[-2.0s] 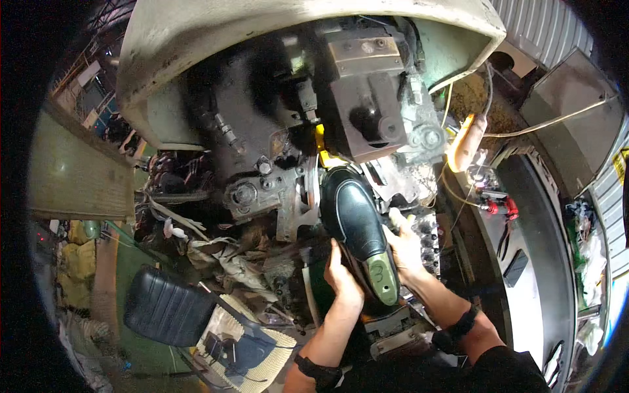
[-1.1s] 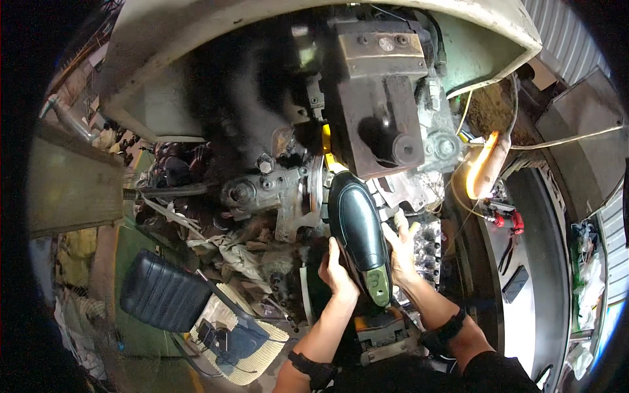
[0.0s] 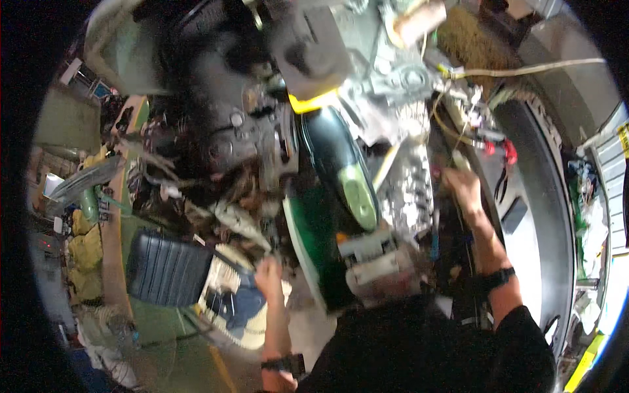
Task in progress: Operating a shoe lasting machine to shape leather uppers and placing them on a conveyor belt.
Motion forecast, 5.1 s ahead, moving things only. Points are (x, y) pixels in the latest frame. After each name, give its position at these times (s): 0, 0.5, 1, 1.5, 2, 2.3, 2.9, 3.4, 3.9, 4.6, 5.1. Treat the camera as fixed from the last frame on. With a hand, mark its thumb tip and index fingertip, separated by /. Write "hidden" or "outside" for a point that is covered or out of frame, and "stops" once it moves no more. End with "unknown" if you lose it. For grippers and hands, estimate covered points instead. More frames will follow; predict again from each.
black leather shoe on green last: (339, 165) (335, 161) (329, 163) (333, 162) (337, 161) (345, 178) (345, 178) (340, 163) (370, 258) (454, 294) (460, 281)
left hand: (273, 260)/(274, 261) (381, 194)/(317, 163) (366, 196)/(311, 166) (364, 194)/(310, 163) (366, 194)/(313, 163) (441, 218)/(416, 186) (435, 282)/(447, 255) (325, 239)/(306, 220) (298, 219)/(332, 196) (446, 230)/(458, 226) (462, 219)/(467, 225)
right hand: (450, 177)/(452, 156) (394, 199)/(391, 182) (400, 196)/(396, 188) (398, 191)/(395, 177) (399, 188)/(395, 179) (412, 185)/(407, 170) (423, 205)/(383, 186) (348, 211)/(369, 156) (432, 264)/(418, 245) (484, 249)/(479, 224) (464, 263)/(486, 241)

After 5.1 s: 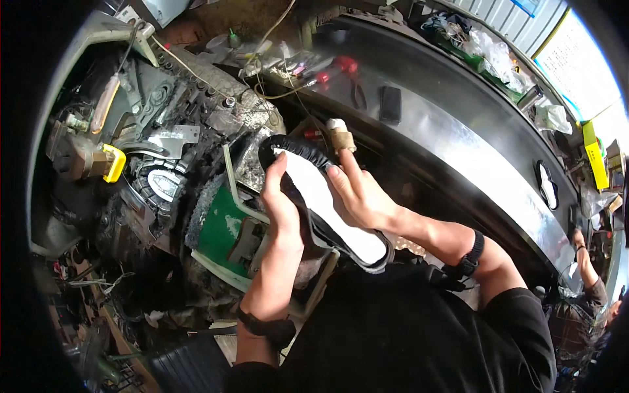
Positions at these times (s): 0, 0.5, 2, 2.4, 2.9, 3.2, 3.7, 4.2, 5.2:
black leather shoe on green last: (324, 202) (312, 185) (308, 170) (308, 173) (324, 176) (350, 190) (368, 178) (418, 135) (523, 159)
left hand: (274, 156)/(296, 153) (247, 160)/(277, 144) unknown
right hand: (326, 184)/(341, 148) (315, 180)/(329, 149) (320, 166)/(326, 132) (331, 163)/(323, 131) (360, 168)/(342, 152) (388, 193)/(364, 163) (408, 156)/(391, 150) (443, 145)/(442, 127) (453, 107)/(462, 110)

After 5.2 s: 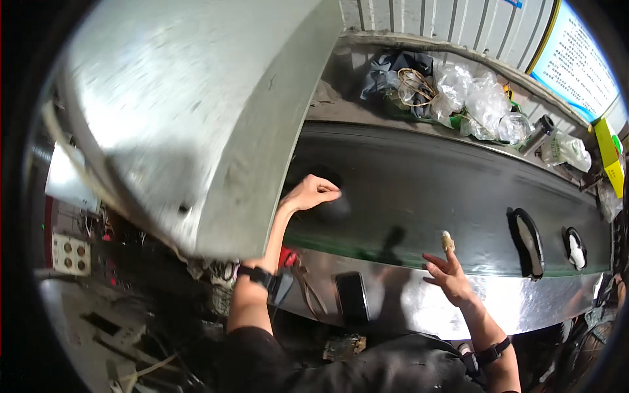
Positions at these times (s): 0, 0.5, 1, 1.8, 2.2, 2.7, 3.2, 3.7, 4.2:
black leather shoe upper: (330, 199) (436, 261) (463, 269) (441, 306) (447, 318) (398, 377) outside outside outside
green shoe last: hidden hidden (372, 253) (447, 324) (455, 336) (422, 392) outside outside outside
left hand: (320, 192)/(320, 183) (253, 197)/(236, 187) (361, 268)/(374, 254) (410, 250)/(402, 253) (430, 274)/(407, 269) (377, 334)/(362, 329) outside outside outside
right hand: (432, 265)/(446, 238) (484, 271)/(464, 267) (480, 299)/(472, 290) (431, 337)/(465, 311) (443, 346)/(462, 321) (417, 356)/(419, 326) outside outside outside

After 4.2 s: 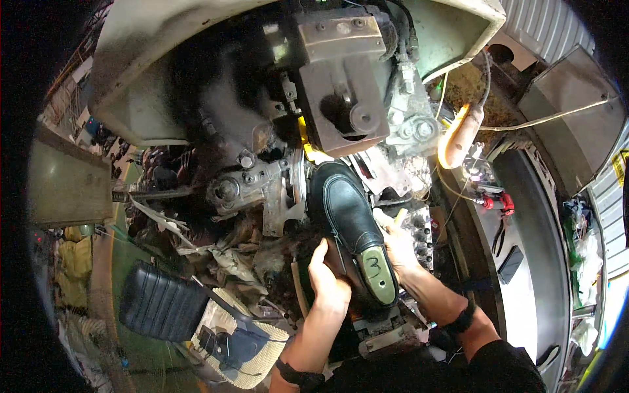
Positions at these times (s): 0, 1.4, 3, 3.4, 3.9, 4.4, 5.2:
left hand: (321, 239)/(333, 231) (270, 296)/(266, 295) (497, 294)/(507, 272) (506, 270)/(506, 243) (505, 271)/(506, 239) (504, 270)/(504, 240) (358, 238)/(335, 225)
right hand: (373, 223)/(371, 213) (429, 234)/(443, 219) (502, 332)/(509, 323) (505, 342)/(515, 335) (503, 346)/(515, 339) (511, 341)/(520, 334) (506, 340)/(523, 329)

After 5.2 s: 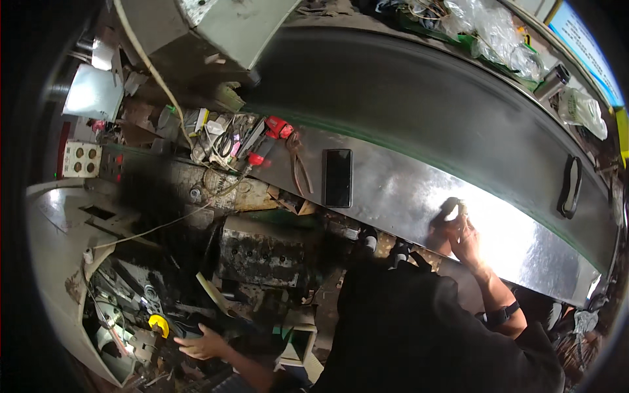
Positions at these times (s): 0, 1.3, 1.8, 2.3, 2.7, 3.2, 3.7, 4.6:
black leather shoe upper: (185, 330) (322, 266) (478, 169) (563, 192) stops
green shoe last: hidden (319, 283) (473, 176) (564, 193) stops
black leather shoe upper: hidden (254, 82) (254, 82) (254, 82) (266, 72) (391, 121) (425, 169) (462, 195)
left hand: (198, 320)/(179, 335) (285, 282)/(304, 268) (352, 212)/(356, 207) (321, 136)/(319, 133) (263, 91)/(248, 72) (256, 73)/(241, 70) (344, 102)/(343, 93) (383, 206)/(388, 208)
right hand: (448, 230)/(460, 203) (342, 252)/(338, 181) (514, 165)/(535, 144) (491, 203)/(506, 192) (438, 220)/(457, 191) (425, 140)/(441, 140) (469, 207)/(458, 199) (485, 227)/(496, 221)

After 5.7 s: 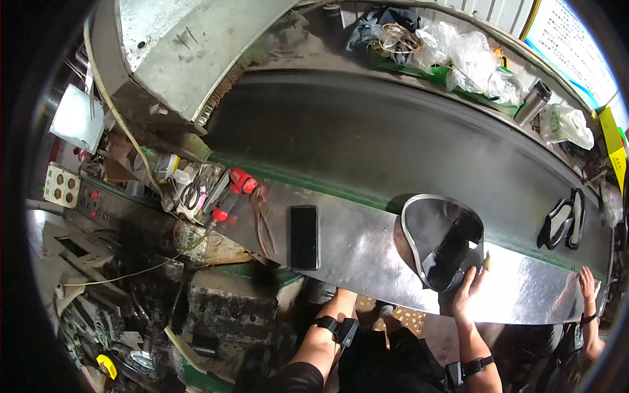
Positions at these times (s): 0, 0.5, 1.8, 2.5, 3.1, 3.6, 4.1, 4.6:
black leather shoe upper: (443, 242) (443, 241) (441, 240) (445, 244) (471, 252) (428, 298) (426, 292) (415, 307)
green shoe last: hidden hidden hidden (237, 110) (363, 207) (432, 315) (421, 311) (417, 331)
left hand: (355, 262)/(360, 262) (355, 260)/(362, 261) (266, 137)/(268, 145) (240, 123)/(229, 129) (359, 242)/(377, 229) (400, 222)/(413, 238) (391, 220)/(383, 230) (394, 245)/(379, 241)
right hand: (474, 268)/(487, 254) (474, 269)/(488, 254) (472, 271)/(486, 262) (471, 307)/(471, 296) (490, 288)/(481, 276) (433, 337)/(439, 328) (411, 326)/(439, 301) (424, 330)/(444, 293)

